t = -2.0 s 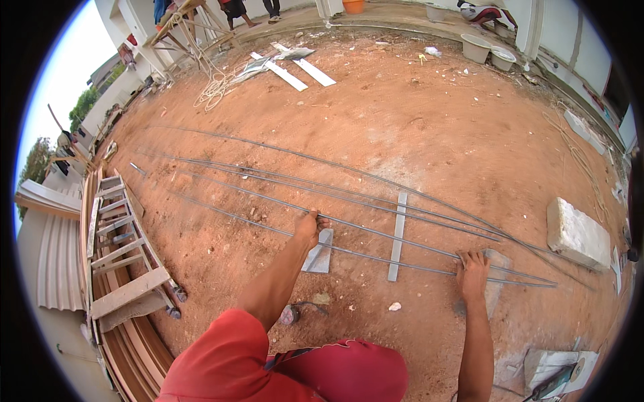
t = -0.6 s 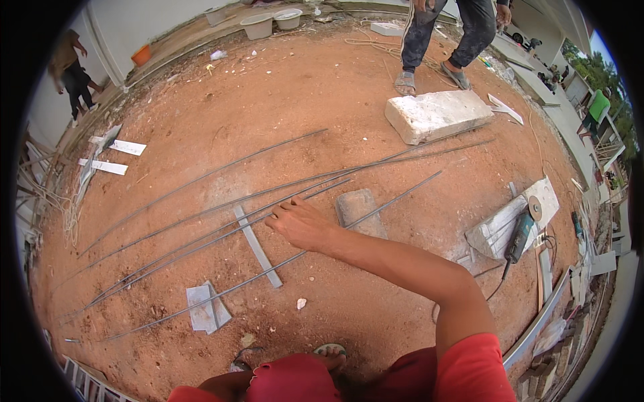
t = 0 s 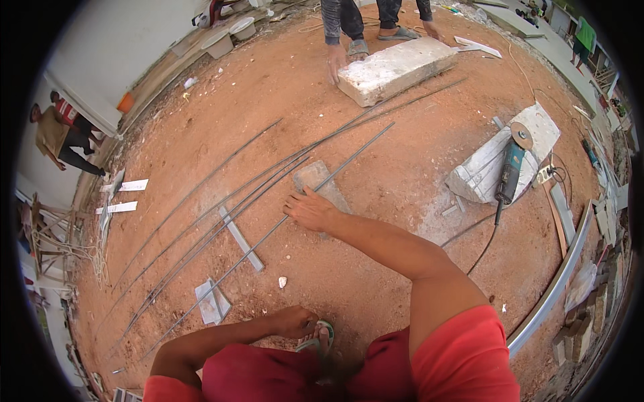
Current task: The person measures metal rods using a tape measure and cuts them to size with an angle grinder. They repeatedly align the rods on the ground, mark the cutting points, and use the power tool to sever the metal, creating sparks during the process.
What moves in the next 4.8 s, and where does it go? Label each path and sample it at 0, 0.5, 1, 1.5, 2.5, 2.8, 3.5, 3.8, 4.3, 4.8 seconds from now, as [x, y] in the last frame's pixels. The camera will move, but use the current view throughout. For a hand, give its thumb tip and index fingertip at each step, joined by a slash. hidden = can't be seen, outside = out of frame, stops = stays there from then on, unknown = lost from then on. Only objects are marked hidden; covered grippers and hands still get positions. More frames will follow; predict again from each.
long steel rod: [236, 264] [259, 265] stops
shorter steel rod: [211, 239] [211, 239] [204, 253] [207, 254] [227, 236] [206, 248] [216, 278] [230, 254] [259, 246] [257, 237]
left hand: [312, 328]/[309, 328] [229, 256]/[229, 252] [220, 240]/[215, 234] [216, 236]/[213, 237] [212, 241]/[210, 242] [205, 244]/[204, 243] [181, 286]/[183, 302] [198, 274]/[195, 284] [221, 272]/[218, 275] [211, 278]/[210, 282]
right hand: [294, 219]/[290, 209] [304, 219]/[294, 210] [313, 216]/[306, 206] [311, 215]/[306, 207] [309, 220]/[302, 211] [306, 222]/[286, 214] [291, 202]/[296, 192] [346, 144]/[346, 137] [311, 200]/[298, 195] [293, 208]/[284, 201]

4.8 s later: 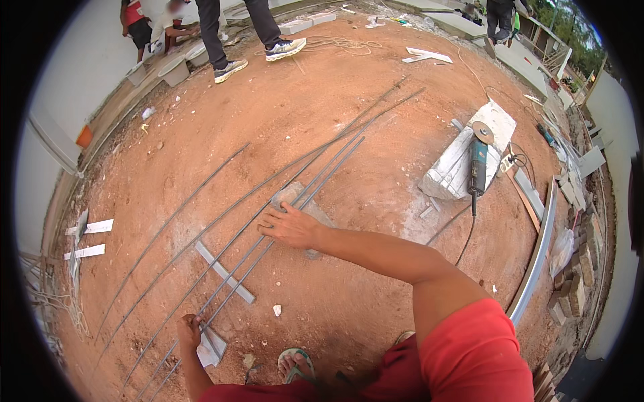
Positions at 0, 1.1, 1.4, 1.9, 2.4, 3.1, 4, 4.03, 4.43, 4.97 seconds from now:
long steel rod: [236, 287] [227, 292] [226, 292] [222, 295] [221, 291] [222, 295] [277, 220] [276, 220] [287, 220] [285, 236]
shorter steel rod: [233, 271] [239, 268] [242, 267] [241, 269] [242, 268] [278, 243] [316, 192] [316, 192] [326, 191] [345, 172]
left hand: [197, 321]/[196, 325] [189, 336]/[189, 341] [190, 335]/[192, 342] [194, 341]/[191, 343] [192, 340]/[188, 342] [194, 337]/[191, 348] [261, 268]/[254, 277] [262, 269]/[255, 278] [274, 279]/[257, 279] [194, 357]/[195, 362]
right hand: [273, 235]/[262, 229] [261, 246]/[261, 242] [258, 247]/[263, 241] [257, 254]/[261, 244] [257, 259]/[268, 248] [262, 285]/[267, 273] [253, 261]/[274, 254] [253, 263]/[277, 256] [269, 262]/[282, 259] [305, 209]/[331, 206]

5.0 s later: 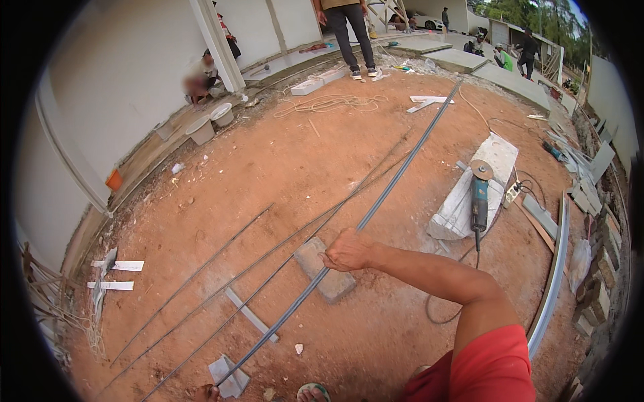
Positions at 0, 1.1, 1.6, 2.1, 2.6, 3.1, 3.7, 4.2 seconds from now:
long steel rod: [312, 286] [317, 291] [317, 296] [314, 301] [324, 286] [313, 249] [347, 245] [334, 267]
shorter steel rod: [360, 226] [359, 239] [355, 253] [352, 258] [356, 250] [361, 197] [386, 201] [379, 215]
left hand: [217, 387]/[216, 392] [256, 353]/[249, 360] [271, 341]/[264, 354] [269, 339]/[263, 352] [227, 367]/[224, 378] [264, 311]/[254, 321] [344, 252]/[333, 266] [364, 231]/[359, 242]
right hand: [324, 260]/[347, 256] [372, 204]/[381, 204] [288, 336]/[283, 327] [285, 336]/[291, 329] [295, 321]/[303, 311] [333, 232]/[339, 225] [402, 187]/[398, 185] [407, 189]/[404, 185]

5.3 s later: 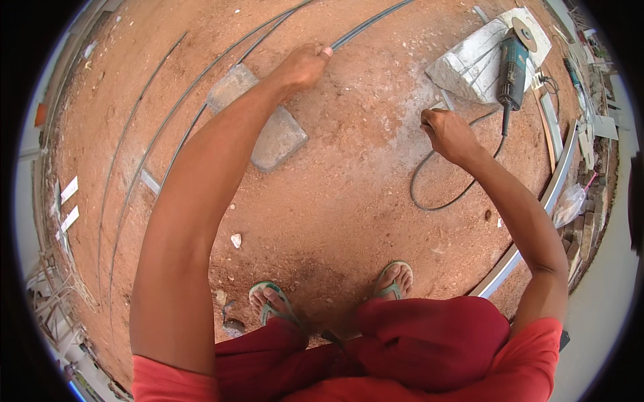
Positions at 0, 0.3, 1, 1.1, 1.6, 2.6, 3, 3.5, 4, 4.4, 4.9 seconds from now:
long steel rod: [282, 80] [266, 102] [285, 159] [286, 159] [294, 159] [294, 155] [268, 163] [280, 108] [271, 115] stops
shorter steel rod: [352, 32] [325, 41] [345, 39] [349, 37] [353, 35] [351, 36] [346, 27] outside outside [257, 30] [257, 30]
small white chalk stone: [236, 240] [236, 240] [236, 240] [235, 226] [220, 201] [311, 278] stops
teal angle grinder: [514, 65] [514, 65] [514, 65] [514, 65] [514, 65] [514, 65] [514, 65] [514, 65] [514, 65] [508, 61] [479, 65]
left hand: [324, 48]/[311, 62] [326, 50]/[320, 65] [349, 48]/[346, 61] [352, 51]/[350, 60] [353, 68]/[359, 62] [354, 52]/[354, 59] [334, 42]/[326, 53] [313, 24]/[298, 35] [286, 9]/[273, 22] [255, 20]/[255, 9] [365, 184]/[353, 179]
right hand: [423, 128]/[425, 125] [343, 216]/[339, 211] [258, 241]/[241, 230] [247, 230]/[236, 217] [225, 210]/[220, 196] [294, 260]/[276, 245] [362, 269]/[347, 248] [343, 243]/[334, 218] [421, 159]/[428, 142] [500, 68]/[517, 85] [464, 67]/[457, 71]

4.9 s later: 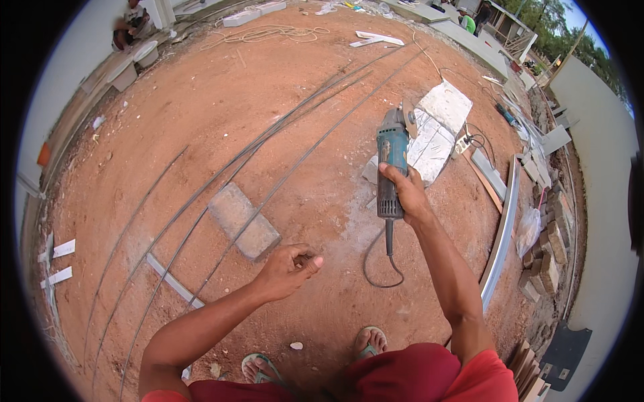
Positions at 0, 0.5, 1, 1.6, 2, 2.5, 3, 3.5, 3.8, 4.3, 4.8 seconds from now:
long steel rod: [252, 219] [252, 219] [252, 219] [252, 219] [252, 219] [252, 219] [253, 235] [274, 210] [286, 203] stops
teal angle grinder: [392, 161] [259, 224] [253, 231] [291, 261] [323, 262] [321, 243] [387, 221] [335, 218] [315, 198] [309, 199] [308, 199]
left hand: [320, 257]/[315, 260] [293, 295]/[297, 259] [280, 301]/[285, 268] [314, 318]/[311, 300] [338, 316]/[338, 295] [334, 303]/[319, 271] [188, 320]/[185, 320] [225, 264]/[222, 272] [231, 256]/[228, 270] stops
right hand: [380, 167]/[381, 170] [262, 239]/[256, 224] [256, 240]/[263, 228] [325, 248]/[285, 240] [354, 242]/[316, 243] [316, 247]/[317, 235] [378, 226]/[380, 225] [333, 235]/[337, 220] [321, 216]/[321, 200] [314, 217]/[317, 200] [315, 215]/[315, 199]

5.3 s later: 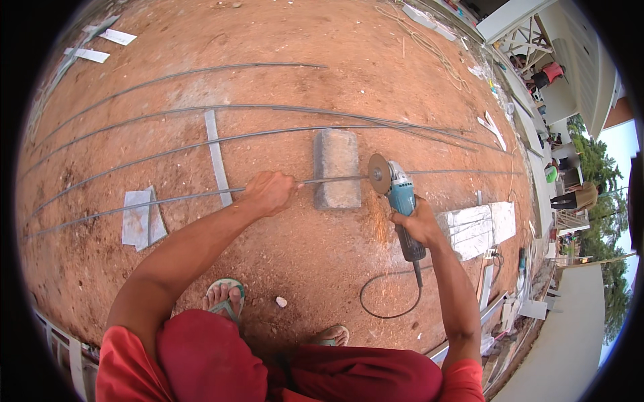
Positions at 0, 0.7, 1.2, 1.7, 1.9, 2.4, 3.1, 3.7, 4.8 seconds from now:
long steel rod: [332, 180] [331, 179] [331, 179] [330, 179] [330, 179] [331, 179] [330, 174] [313, 168] [315, 166]
teal angle grinder: [402, 202] [402, 203] [402, 203] [402, 203] [402, 203] [403, 204] [417, 230] [481, 236] [477, 234]
left hand: [299, 187]/[281, 193] [301, 187]/[282, 193] [301, 187]/[281, 193] [301, 187]/[282, 193] [301, 187]/[282, 192] [301, 187]/[281, 193] [297, 183]/[278, 189] [288, 182]/[273, 185] [288, 179]/[271, 184]
right hand: [394, 216]/[398, 211] [395, 218]/[398, 213] [394, 219]/[398, 214] [395, 217]/[399, 213] [395, 219]/[399, 213] [395, 220]/[398, 216] [407, 238]/[427, 224] [478, 233]/[473, 234] [470, 233]/[472, 242]

